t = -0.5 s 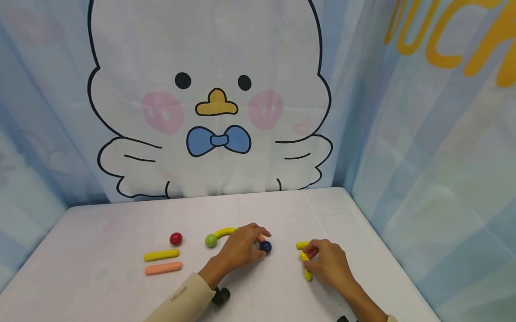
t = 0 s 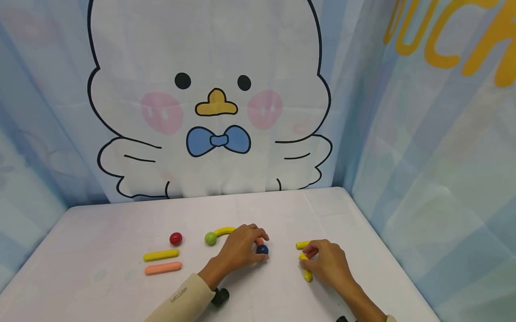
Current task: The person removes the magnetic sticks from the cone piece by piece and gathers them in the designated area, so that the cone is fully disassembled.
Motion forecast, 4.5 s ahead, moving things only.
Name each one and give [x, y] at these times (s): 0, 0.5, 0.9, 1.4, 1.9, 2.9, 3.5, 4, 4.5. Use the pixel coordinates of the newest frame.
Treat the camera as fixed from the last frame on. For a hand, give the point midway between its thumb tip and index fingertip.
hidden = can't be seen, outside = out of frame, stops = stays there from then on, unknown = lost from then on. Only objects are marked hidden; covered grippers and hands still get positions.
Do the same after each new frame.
dark blue magnetic ball: [262, 250] [256, 251] [249, 251] [244, 251] [243, 251] [229, 255] [201, 248] [180, 240] [159, 235]
green magnetic ball: [210, 239] [218, 235] [223, 227] stops
curved yellow magnetic stick: [226, 230] [232, 225] [237, 221] stops
left hand: [269, 248] [265, 249] [261, 247] [253, 250] [250, 252] [237, 257] [209, 249] [187, 240] [168, 234]
right hand: [303, 257] [300, 254] [291, 252] [270, 243] [255, 227] stops

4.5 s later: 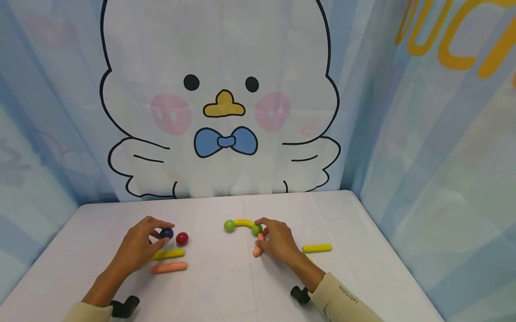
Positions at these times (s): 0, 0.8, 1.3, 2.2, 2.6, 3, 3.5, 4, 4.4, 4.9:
curved pink magnetic stick: [260, 245] [260, 245] [261, 246] [259, 247] [259, 247] [260, 249] [267, 250] [282, 250] [295, 260] [299, 270]
green magnetic ball: [256, 230] [256, 229] [256, 230] [249, 234] [250, 234] [249, 235] [247, 238] [243, 239] [240, 241] [238, 242]
green magnetic ball: [230, 226] [230, 226] [229, 227] [220, 237] [220, 234] [220, 230] [219, 227] [234, 220] [239, 219] [242, 219]
curved yellow magnetic stick: [244, 223] [244, 222] [243, 222] [235, 230] [240, 229] [242, 230] [244, 231] [246, 233] stops
left hand: [175, 234] [171, 236] [177, 228] [235, 235] [250, 232] [252, 234] [253, 238] [254, 238] [252, 238] [248, 242]
right hand: [257, 231] [257, 231] [257, 231] [254, 234] [257, 239] [258, 243] [264, 243] [278, 243] [290, 253] [294, 260]

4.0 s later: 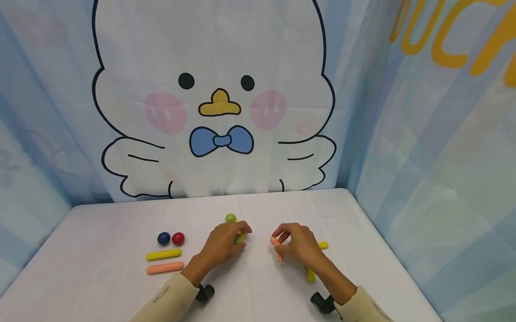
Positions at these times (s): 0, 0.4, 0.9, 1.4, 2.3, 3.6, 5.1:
curved pink magnetic stick: [279, 249] [292, 259] [296, 268] [297, 275] stops
green magnetic ball: [239, 238] [237, 240] [234, 241] [233, 243] [229, 249] [189, 229] [179, 223]
left hand: [251, 238] [249, 237] [245, 241] [244, 243] [240, 248] [199, 225] [199, 216]
right hand: [275, 242] [287, 252] [291, 259] [268, 244] [243, 223] stops

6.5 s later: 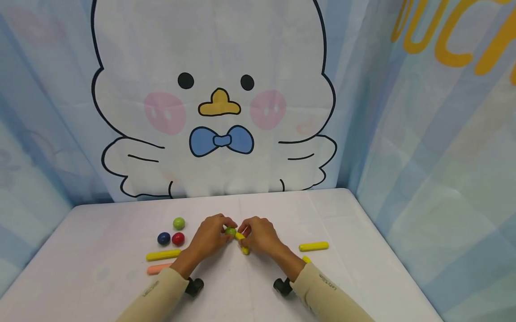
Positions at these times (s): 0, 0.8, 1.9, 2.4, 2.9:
green magnetic ball: [231, 232] [231, 233] [230, 236] [218, 239] [190, 229]
curved yellow magnetic stick: [244, 242] [263, 246] [281, 268] stops
left hand: [236, 231] [236, 231] [236, 236] [225, 238] [197, 227]
right hand: [241, 238] [259, 241] [275, 262] stops

